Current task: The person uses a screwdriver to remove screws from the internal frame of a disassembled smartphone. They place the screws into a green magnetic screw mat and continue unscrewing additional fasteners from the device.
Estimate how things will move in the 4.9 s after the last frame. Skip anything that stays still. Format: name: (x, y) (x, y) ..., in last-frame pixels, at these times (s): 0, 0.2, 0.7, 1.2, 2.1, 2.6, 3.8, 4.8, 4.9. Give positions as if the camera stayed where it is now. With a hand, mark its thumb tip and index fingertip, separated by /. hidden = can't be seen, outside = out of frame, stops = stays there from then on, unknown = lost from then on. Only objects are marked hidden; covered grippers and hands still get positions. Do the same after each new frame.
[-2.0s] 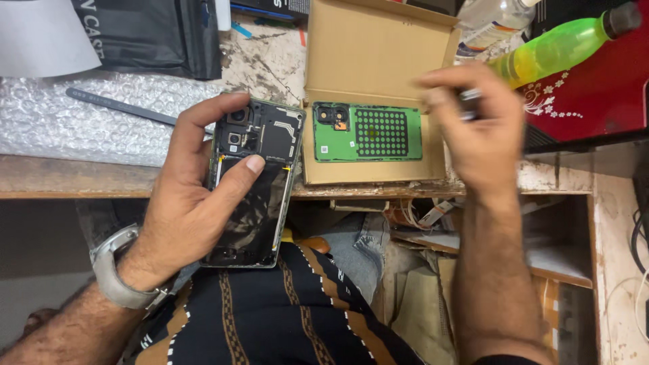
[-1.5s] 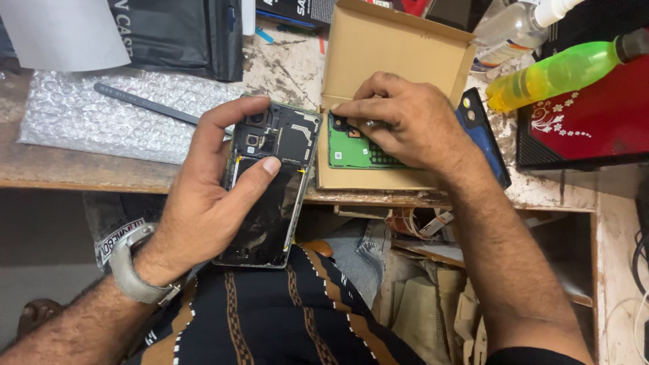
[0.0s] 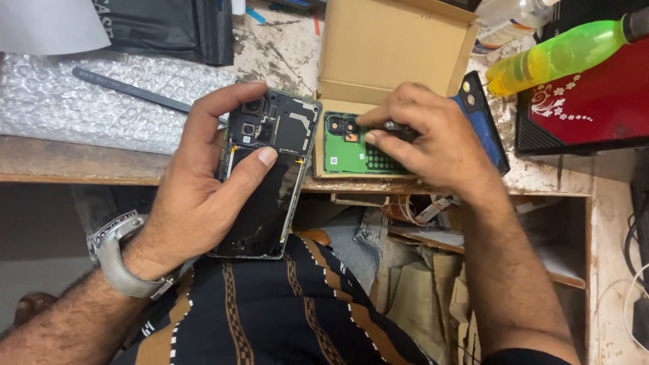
opened black smartphone: (264, 173) (268, 173) (267, 169) (262, 169) (265, 167) (259, 168) (252, 172) (248, 176) (247, 176)
silver precision screwdriver: (398, 128) (375, 125) (373, 101) (353, 118) (336, 140) (437, 98) (389, 152) (350, 169) (349, 169)
left hand: (267, 155)/(257, 90) (267, 158)/(256, 95) (269, 155)/(255, 88) (266, 154)/(251, 86) (266, 151)/(252, 85) (261, 152)/(251, 87) (265, 156)/(276, 122) (266, 161)/(274, 150) (266, 159)/(274, 148)
right hand: (371, 141)/(367, 126) (352, 132)/(351, 116) (349, 123)/(348, 111) (333, 128)/(332, 115) (348, 144)/(343, 124) (478, 77)/(440, 92) (387, 158)/(426, 137) (341, 177)/(382, 159) (339, 180)/(379, 162)

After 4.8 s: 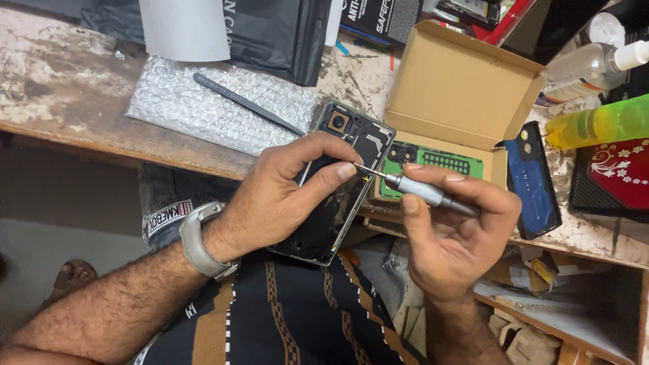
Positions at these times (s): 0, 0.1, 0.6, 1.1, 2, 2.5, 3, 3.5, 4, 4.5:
silver precision screwdriver: (422, 192) (421, 191) (459, 174) (446, 168) (439, 157) (438, 155) (431, 163) (439, 161) (445, 153) (444, 145)
left hand: (350, 173)/(356, 164) (350, 172)/(357, 163) (344, 185)/(343, 93) (344, 185)/(342, 94) (346, 190)/(338, 90) (345, 190)/(325, 87) (343, 189)/(322, 80) (340, 192)/(323, 85) (337, 191)/(321, 89) (344, 184)/(324, 82)
right hand: (411, 197)/(454, 188) (410, 200)/(452, 190) (445, 178)/(495, 165) (429, 170)/(465, 156) (436, 170)/(464, 149) (446, 188)/(473, 160) (446, 199)/(456, 162) (439, 192)/(463, 157) (449, 179)/(482, 166) (433, 160)/(460, 139)

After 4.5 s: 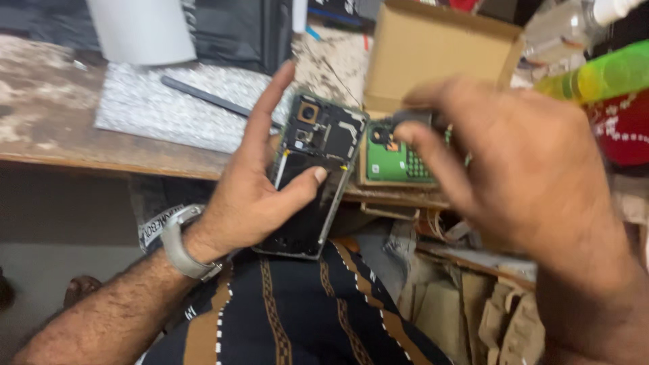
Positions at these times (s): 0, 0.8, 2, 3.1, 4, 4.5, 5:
opened black smartphone: (312, 176) (317, 169) (320, 171) (318, 169) (314, 172) (315, 167) (316, 163)
silver precision screwdriver: (414, 119) (449, 139) (393, 120) (439, 139) (405, 115) (448, 147) (490, 161)
left hand: (318, 171)/(283, 63) (318, 168)/(283, 76) (322, 168)/(291, 74) (320, 168)/(289, 74) (317, 170)/(284, 72) stops
right hand: (404, 136)/(430, 110) (414, 141)/(414, 130) (399, 131)/(406, 115) (415, 149)/(416, 141) (414, 123)/(416, 110) (441, 155)/(430, 152) (482, 157)/(526, 127)

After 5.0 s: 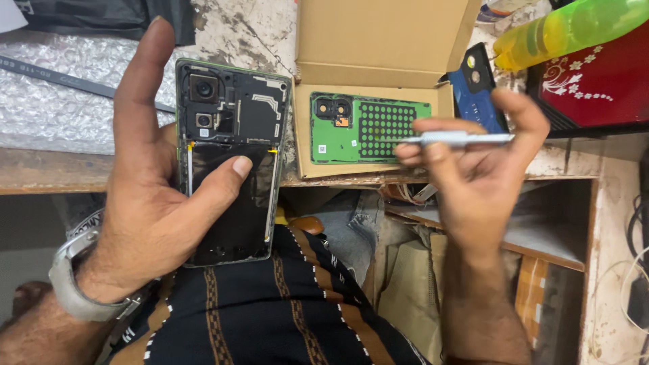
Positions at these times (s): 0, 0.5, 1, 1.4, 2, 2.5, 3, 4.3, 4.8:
silver precision screwdriver: (449, 139) (404, 153) (375, 150) (348, 155) (340, 165) (330, 184) (374, 142) (350, 136) (344, 121)
left hand: (230, 158)/(155, 36) (238, 161)/(175, 41) (241, 165)/(254, 129) (242, 168)/(257, 143) (246, 167)/(253, 152) (245, 171)/(255, 154) (236, 173)/(169, 35) (249, 164)/(193, 27) (242, 172)/(170, 42)
right hand: (440, 135)/(490, 95) (391, 164)/(431, 140) (369, 159)/(418, 138) (343, 164)/(388, 143) (324, 177)/(380, 156) (319, 194)/(374, 172) (365, 147)/(418, 132) (344, 168)/(374, 122) (341, 137)/(372, 112)

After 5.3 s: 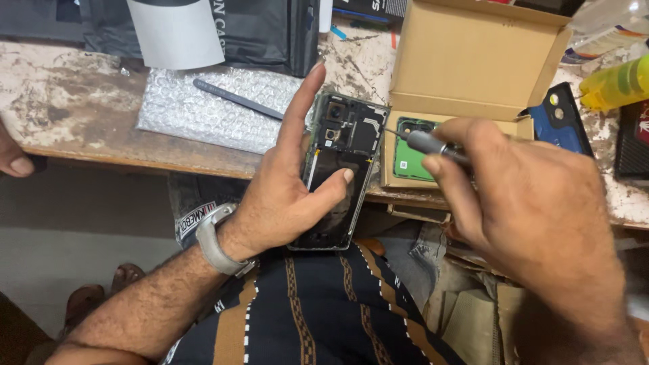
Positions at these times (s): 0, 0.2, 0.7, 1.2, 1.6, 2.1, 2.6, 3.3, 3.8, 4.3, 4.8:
opened black smartphone: (339, 171) (337, 173) (337, 176) (335, 172) (333, 176) (331, 171) (335, 167) (333, 161) (331, 160) (328, 166) (325, 166)
silver precision screwdriver: (430, 144) (432, 145) (431, 142) (530, 136) (545, 149) (469, 137) (495, 134) (510, 145) stops
left hand: (341, 178)/(308, 78) (342, 178)/(305, 78) (340, 181)/(304, 75) (338, 179)/(302, 74) (342, 177)/(308, 67) (333, 175)/(302, 81) (334, 172)/(308, 77) (334, 168)/(305, 74) (330, 168)/(300, 78) (334, 174)/(293, 77) (331, 173)/(287, 80)
right hand: (432, 162)/(455, 130) (442, 166)/(466, 144) (421, 160)/(448, 122) (557, 122)/(558, 124) (484, 147)/(495, 128) (442, 191)/(456, 126) (453, 180)/(469, 116) (480, 197)/(494, 131) (478, 191)/(495, 131) (479, 191)/(503, 121) (476, 189)/(494, 127)

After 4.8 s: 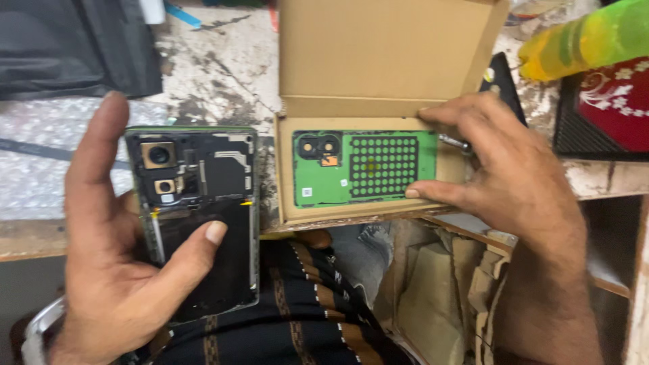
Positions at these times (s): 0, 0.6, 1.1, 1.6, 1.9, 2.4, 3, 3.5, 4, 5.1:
opened black smartphone: (200, 220) (201, 220) (199, 223) (198, 223) (203, 222) (200, 224) (189, 232) (196, 232) (199, 231) (182, 244)
silver precision screwdriver: (454, 143) (503, 144) (445, 151) (556, 119) (490, 111) (501, 105) (337, 217) (324, 232) (320, 234) (337, 219)
left hand: (213, 226)/(108, 105) (215, 225)/(115, 98) (209, 229)/(108, 102) (212, 227)/(112, 99) (213, 222)/(112, 94) (212, 218)/(139, 101) (209, 232)/(222, 199) (216, 235)/(229, 215) (216, 232)/(231, 214) (207, 244)/(78, 109)
right hand: (415, 198)/(431, 121) (468, 161)/(472, 122) (412, 167)/(421, 134) (611, 90)/(566, 99) (517, 91)/(523, 90) (543, 91)/(541, 88) (341, 222)/(392, 211) (324, 245)/(376, 233) (323, 248)/(373, 233) (335, 231)/(394, 224)

